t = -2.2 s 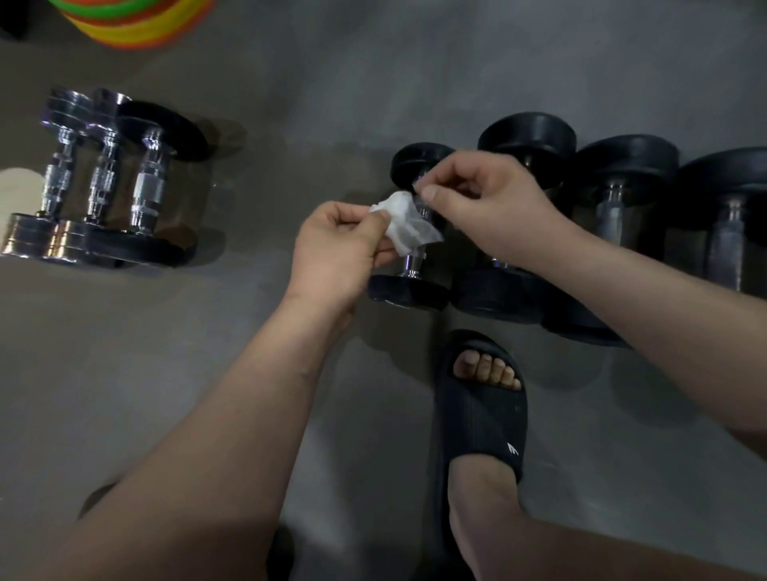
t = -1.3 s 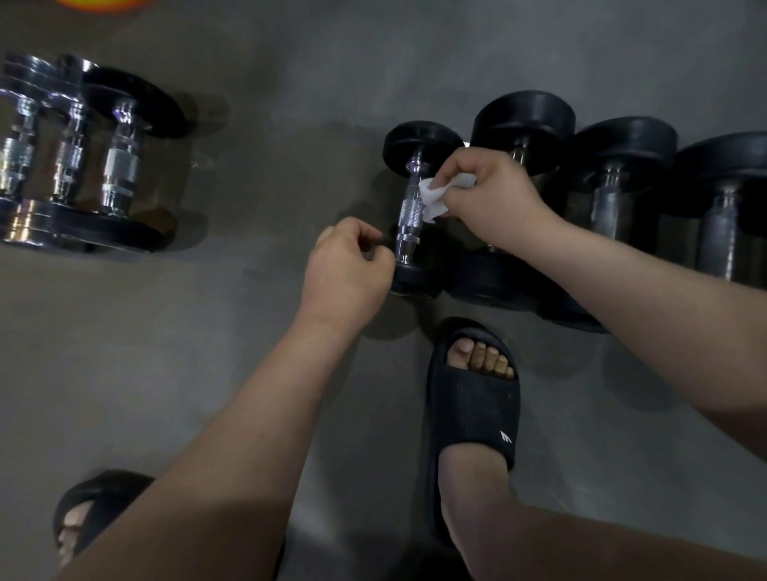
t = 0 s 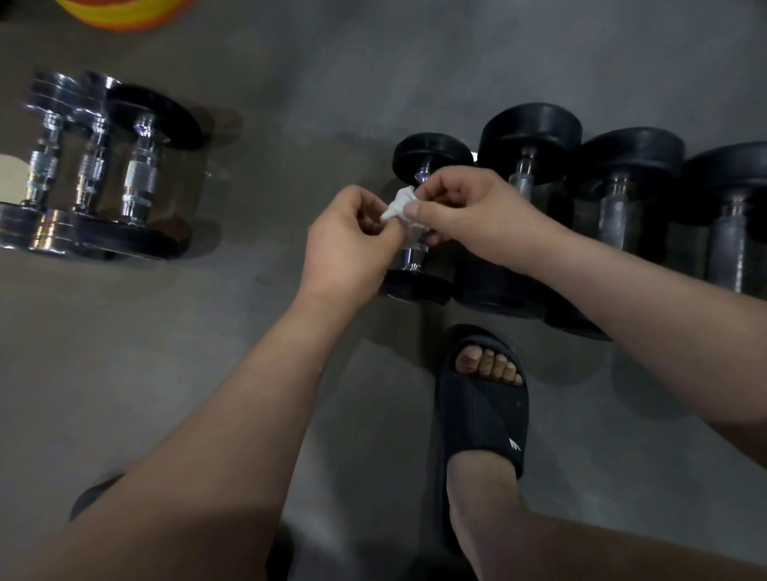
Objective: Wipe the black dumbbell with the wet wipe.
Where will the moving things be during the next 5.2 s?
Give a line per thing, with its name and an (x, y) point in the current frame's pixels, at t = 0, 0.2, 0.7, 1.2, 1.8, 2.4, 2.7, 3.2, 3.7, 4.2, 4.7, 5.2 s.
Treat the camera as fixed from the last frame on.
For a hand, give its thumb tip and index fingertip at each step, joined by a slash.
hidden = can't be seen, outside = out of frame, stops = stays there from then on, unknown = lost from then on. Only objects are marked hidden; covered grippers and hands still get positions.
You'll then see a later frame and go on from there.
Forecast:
white wet wipe: (403, 207) (404, 210) (406, 214) (437, 189) (413, 232) (414, 246) (412, 245) (418, 216) (412, 240) (410, 228) (407, 190) (393, 221)
small black dumbbell with chrome handle: (421, 219) (421, 219) (421, 219) (421, 218) (418, 218) (418, 219) (419, 217) (420, 217) (418, 217) (404, 216) stops
left hand: (395, 222)/(385, 221) (396, 226)/(387, 225) (368, 246)/(402, 215) (420, 271)/(369, 260) (441, 289)/(400, 286) (437, 290)/(401, 298) (439, 289)/(400, 297) (443, 290)/(399, 300) (440, 289)/(402, 299) (414, 283)/(386, 281) (409, 280)/(379, 282) (406, 281)/(378, 282)
right hand: (411, 211)/(415, 211) (418, 215)/(425, 207) (413, 227)/(421, 224) (445, 193)/(433, 182) (416, 234)/(416, 236) (417, 249)/(413, 253) (417, 246)/(413, 251) (424, 216)/(422, 220) (419, 244)/(416, 247) (414, 241)/(397, 218) (405, 197)/(409, 194) (397, 222)/(395, 222)

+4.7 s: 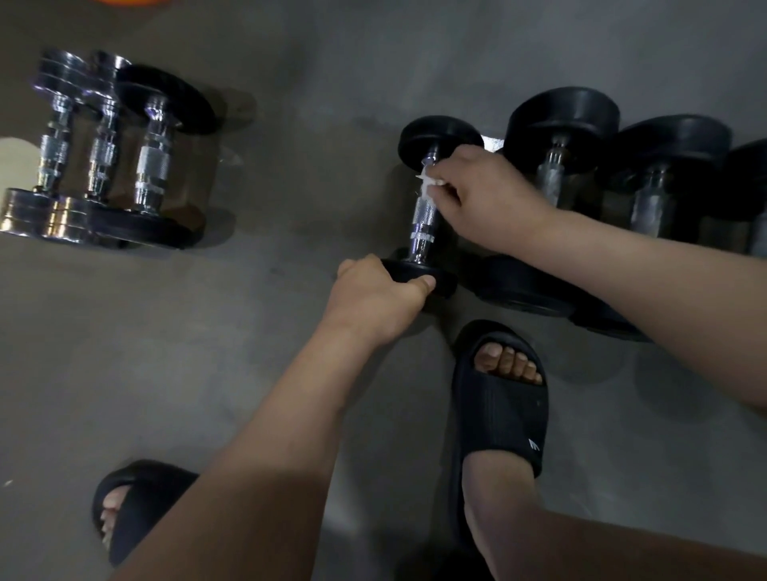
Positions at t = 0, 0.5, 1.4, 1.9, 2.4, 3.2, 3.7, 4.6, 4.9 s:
white wet wipe: (430, 181) (416, 214) (409, 248) (419, 243) (431, 212) (430, 173) (429, 190) (424, 218) (413, 218)
left hand: (432, 276)/(398, 276) (429, 277)/(397, 276) (428, 278)/(396, 275) (447, 277)/(401, 290) (449, 274)/(400, 284) (446, 275)/(403, 280) (448, 275)/(404, 280) (453, 271)/(402, 278) (439, 271)/(402, 281)
right hand: (429, 189)/(432, 185) (420, 216)/(417, 215) (413, 247)/(403, 243) (424, 244)/(415, 241) (438, 221)/(446, 218) (443, 177)/(438, 172) (425, 190)/(438, 189) (425, 219)/(429, 215) (412, 221)/(423, 224)

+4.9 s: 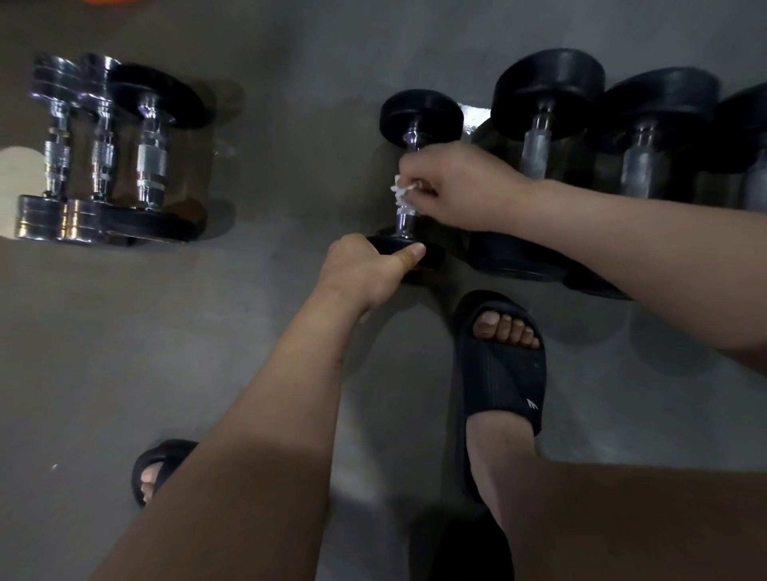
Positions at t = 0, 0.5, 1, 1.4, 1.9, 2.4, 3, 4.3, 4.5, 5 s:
white wet wipe: (403, 194) (402, 191) (395, 204) (390, 215) (390, 194) (395, 180) (388, 196) (381, 190) (393, 179) (388, 181)
small black dumbbell with chrome handle: (410, 182) (400, 180) (399, 181) (399, 180) (394, 180) (396, 181) (395, 180) (383, 178) stops
left hand: (429, 244)/(398, 257) (397, 241)/(374, 259) (397, 240)/(376, 261) (392, 241)/(374, 256) (383, 239)/(375, 253) (383, 238)/(376, 250) (380, 238)/(373, 249) (361, 232)/(349, 241) stops
right hand: (402, 197)/(413, 199) (397, 205)/(399, 192) (397, 202)/(398, 202) (391, 215)/(389, 218) (388, 192)/(387, 194) (396, 177)/(391, 175) (390, 194)/(389, 196) (389, 186)/(378, 186) (387, 186)/(387, 182) (396, 183)/(384, 178)

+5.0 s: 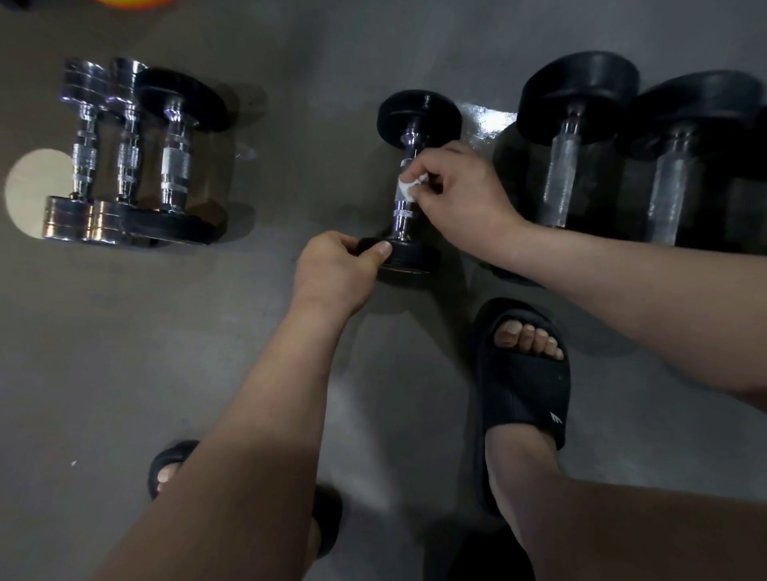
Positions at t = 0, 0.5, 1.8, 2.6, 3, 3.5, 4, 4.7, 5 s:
white wet wipe: (411, 187) (413, 173) (400, 209) (411, 185) (397, 216) (393, 194) (389, 190) (379, 200) (375, 193)
small black dumbbell with chrome handle: (407, 183) (408, 184) (407, 182) (414, 185) (405, 182) (398, 181) (394, 182) (386, 179) (385, 179)
left hand: (383, 239)/(370, 249) (387, 238)/(374, 260) (401, 238)/(373, 255) (418, 243)/(367, 247) (398, 240)/(370, 255) (383, 238)/(369, 252) (375, 234)/(350, 244) (386, 245)/(354, 247) (386, 245)/(347, 245)
right hand: (419, 188)/(407, 183) (416, 177)/(415, 170) (399, 212)/(400, 215) (409, 181)/(403, 181) (395, 219)/(387, 215) (392, 195)/(385, 193) (390, 193)/(385, 186) (381, 199)/(374, 197) (378, 194)/(377, 197)

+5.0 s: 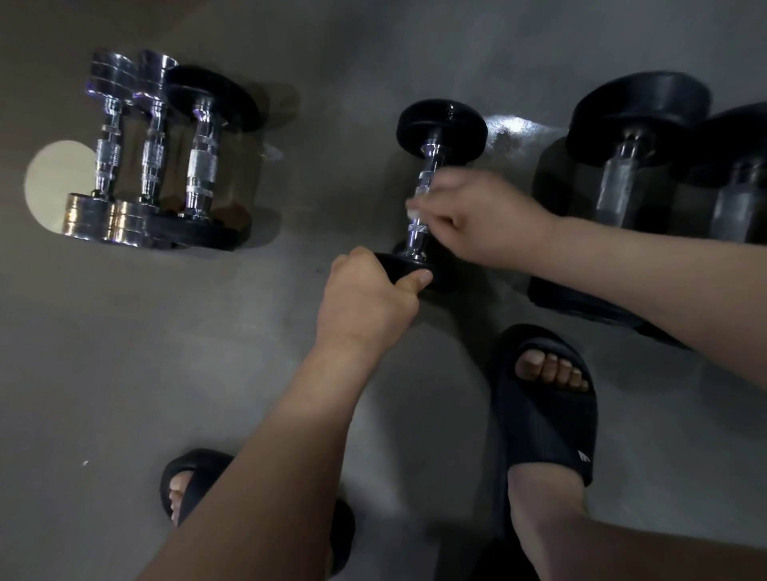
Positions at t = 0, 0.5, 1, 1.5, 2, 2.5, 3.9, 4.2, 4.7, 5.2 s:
white wet wipe: (413, 212) (422, 205) (422, 201) (421, 163) (397, 201) (407, 163) (383, 236) (387, 205) (391, 200) (399, 166)
small black dumbbell with chrome handle: (424, 196) (425, 197) (425, 197) (414, 195) (402, 193) (399, 192) stops
left hand: (421, 267)/(378, 262) (423, 267)/(377, 264) (429, 267)/(384, 269) (390, 263)/(347, 246) (392, 262)/(378, 263) (382, 261)/(370, 259) (375, 259)/(368, 258) stops
right hand: (417, 214)/(415, 215) (423, 210)/(415, 205) (427, 205)/(418, 204) (425, 162)/(419, 151) (394, 197)/(390, 192) (412, 168)/(415, 164) (386, 238)/(387, 239) (390, 209)/(399, 211) (391, 199)/(406, 202) (403, 161)/(409, 159)

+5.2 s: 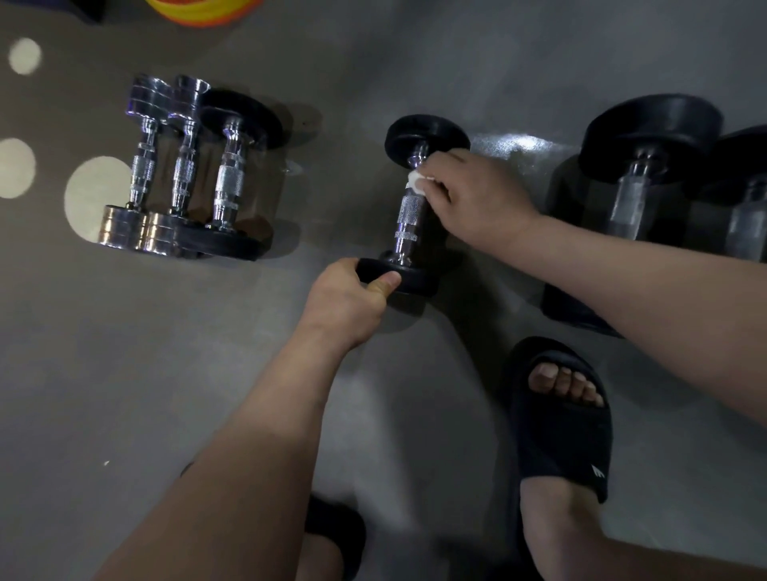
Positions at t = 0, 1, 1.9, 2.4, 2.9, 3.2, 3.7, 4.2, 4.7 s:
white wet wipe: (416, 182) (400, 233) (405, 190) (395, 227) (413, 179) (415, 185) (391, 248) (404, 173) (390, 176)
small black dumbbell with chrome handle: (411, 206) (410, 205) (400, 207) (405, 207) (410, 208) (412, 210) (403, 204) (390, 203) (385, 203)
left hand: (391, 269)/(385, 269) (386, 270)/(385, 268) (384, 260)/(364, 290) (416, 275)/(360, 272) (428, 281)/(361, 259) (434, 283)/(365, 259) (400, 274)/(357, 272) (375, 263)/(340, 265) (389, 269)/(340, 263)
right hand: (420, 178)/(425, 176) (401, 232)/(402, 233) (408, 194)/(410, 193) (394, 227)/(393, 227) (416, 176)/(415, 178) (419, 180)/(419, 180) (402, 251)/(390, 250) (409, 173)/(410, 174) (395, 174)/(392, 174)

